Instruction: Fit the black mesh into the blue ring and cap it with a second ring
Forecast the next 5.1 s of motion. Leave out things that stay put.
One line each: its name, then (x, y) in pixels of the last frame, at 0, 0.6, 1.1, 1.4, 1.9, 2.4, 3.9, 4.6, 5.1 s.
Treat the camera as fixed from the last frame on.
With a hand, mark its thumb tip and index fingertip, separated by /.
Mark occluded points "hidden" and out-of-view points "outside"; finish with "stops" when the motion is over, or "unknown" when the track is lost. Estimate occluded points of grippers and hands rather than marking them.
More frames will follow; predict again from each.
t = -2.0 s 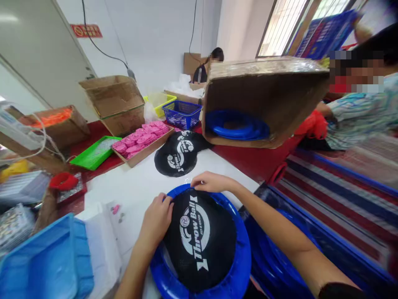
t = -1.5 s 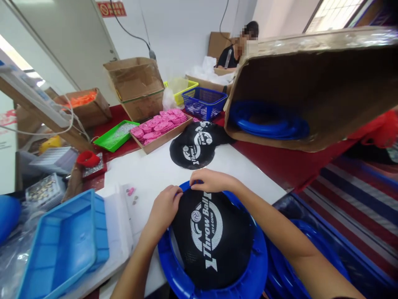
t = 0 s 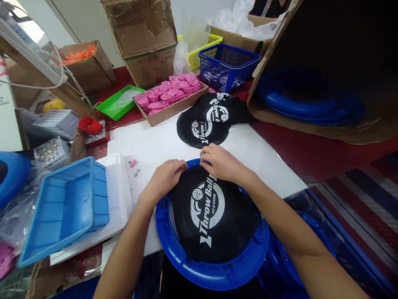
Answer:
blue plastic ring: (212, 224) (212, 224) (210, 224) (202, 219) (204, 224) (209, 229) stops
black mesh disc with Throw Ball logo: (210, 211) (210, 211) (211, 211) (201, 209) (201, 212) (206, 217) stops
left hand: (181, 169)/(187, 172) (188, 167)/(189, 170) (187, 169)/(189, 172) (167, 176)/(168, 183) (177, 169)/(180, 168) (182, 173)/(184, 177) (183, 172)/(187, 174) (186, 172)/(187, 175) (189, 174)/(195, 172)
right hand: (201, 162)/(203, 168) (193, 165)/(193, 170) (194, 164)/(194, 166) (218, 180)/(214, 175) (225, 185)/(214, 175) (194, 172)/(195, 174) (199, 163)/(200, 168) (201, 165)/(202, 169) (203, 169)/(203, 169)

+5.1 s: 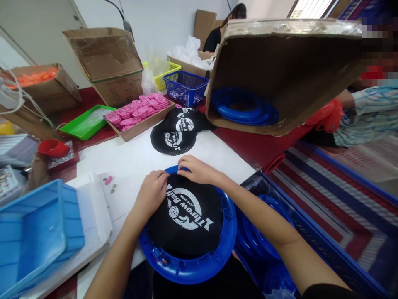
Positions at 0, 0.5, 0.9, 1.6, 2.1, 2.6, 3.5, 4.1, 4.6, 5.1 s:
left hand: (166, 179)/(172, 177) (171, 176)/(174, 175) (165, 185)/(168, 180) (173, 193)/(172, 189) (170, 184)/(167, 185) (168, 182)/(174, 182) (168, 182)/(176, 177) (167, 181)/(171, 180) (165, 179)/(171, 177) (163, 179)/(168, 178)
right hand: (178, 173)/(178, 173) (185, 174)/(185, 177) (193, 184)/(188, 181) (189, 175)/(188, 177) (188, 175)/(188, 177) (187, 174)/(188, 176) (185, 172)/(186, 174) (184, 171)/(185, 173) (181, 168)/(180, 170) (176, 173)/(175, 175)

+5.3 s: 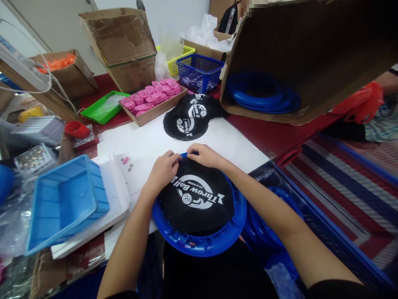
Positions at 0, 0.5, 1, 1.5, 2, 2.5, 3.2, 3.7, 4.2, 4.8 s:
blue plastic ring: (199, 205) (198, 205) (199, 205) (199, 207) (199, 206) (199, 206) (199, 205) (199, 204) (198, 203) (196, 195)
left hand: (176, 162)/(182, 161) (180, 161)/(182, 162) (178, 161)/(182, 162) (177, 162)/(181, 161) (173, 161)/(175, 162) (170, 166)/(172, 168) (168, 167)/(170, 170) (167, 165)/(169, 166) (175, 167)/(177, 165) (185, 225)/(190, 221)
right hand: (188, 155)/(187, 158) (188, 156)/(188, 157) (188, 155)/(187, 158) (181, 159)/(181, 162) (185, 157)/(180, 158) (173, 163)/(173, 165) (173, 161)/(174, 164) (182, 156)/(181, 159) (212, 193)/(213, 194) (212, 222)/(207, 217)

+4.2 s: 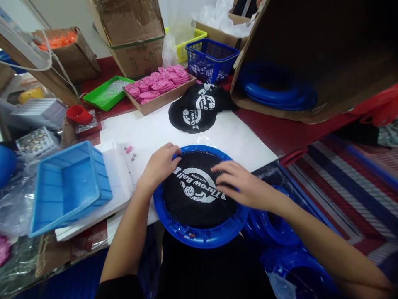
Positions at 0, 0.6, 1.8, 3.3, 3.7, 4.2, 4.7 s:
blue plastic ring: (201, 197) (200, 189) (196, 179) (196, 176) (198, 177) (196, 177) (195, 175)
black mesh disc with Throw Ball logo: (198, 188) (197, 181) (193, 176) (195, 172) stops
left hand: (180, 159)/(181, 157) (188, 218)/(193, 213) (191, 212)/(199, 216) (195, 215)/(202, 213) (193, 212)/(202, 211) (200, 212)/(205, 210) (199, 212)/(205, 212)
right hand: (218, 187)/(218, 188) (215, 216)/(211, 211) (222, 206)/(218, 211) (222, 206)/(217, 206) (219, 210)/(216, 208) (213, 208)/(210, 209) (214, 205)/(212, 211)

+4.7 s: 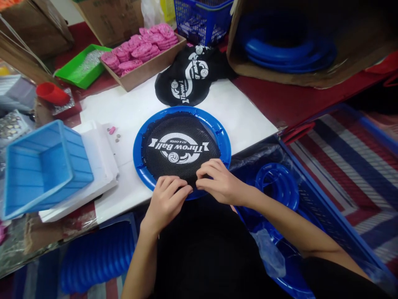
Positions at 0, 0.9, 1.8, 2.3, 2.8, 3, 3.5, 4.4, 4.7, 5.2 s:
black mesh disc with Throw Ball logo: (180, 149) (180, 150) (178, 152) (178, 152) (179, 153) (179, 153) (178, 153) (176, 152) (172, 148) (172, 149)
left hand: (186, 190)/(191, 190) (181, 195)/(189, 191) (163, 189)/(172, 185) (161, 191)/(169, 191) (162, 192)/(170, 193) (162, 192)/(171, 192) (163, 192)/(169, 191) (162, 187)/(164, 182) (168, 188)/(174, 183) (187, 183)/(191, 181)
right hand: (201, 183)/(200, 189) (203, 186)/(198, 189) (175, 189)/(172, 191) (178, 191)/(173, 193) (179, 193)/(174, 196) (179, 192)/(174, 195) (173, 193)/(173, 195) (227, 160)/(216, 159) (215, 176)/(204, 175) (200, 174)/(196, 177)

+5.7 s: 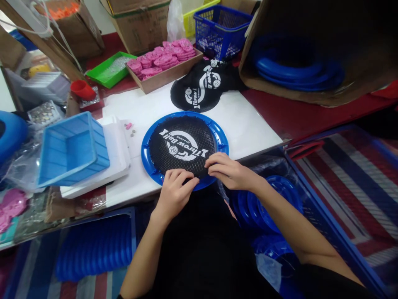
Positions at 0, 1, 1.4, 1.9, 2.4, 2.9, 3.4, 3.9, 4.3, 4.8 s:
blue plastic ring: (185, 152) (180, 153) (174, 150) (174, 149) (177, 151) stops
black mesh disc with Throw Ball logo: (182, 148) (178, 147) (171, 143) (170, 142) (173, 144) stops
left hand: (191, 181)/(199, 181) (164, 183)/(180, 179) (189, 167)/(186, 163) (189, 162)/(184, 157) (186, 172)/(192, 167) (184, 180)/(193, 179) (182, 181)/(192, 177) (177, 177)/(179, 172) (180, 173)/(181, 170) (185, 166)/(183, 165)
right hand: (213, 173)/(208, 176) (220, 177)/(209, 176) (206, 145)/(198, 144) (202, 144)/(199, 147) (205, 146)/(201, 150) (206, 156)/(205, 160) (193, 173)/(189, 177) (192, 168)/(185, 167) (193, 164)/(187, 166) (203, 129)/(204, 135)

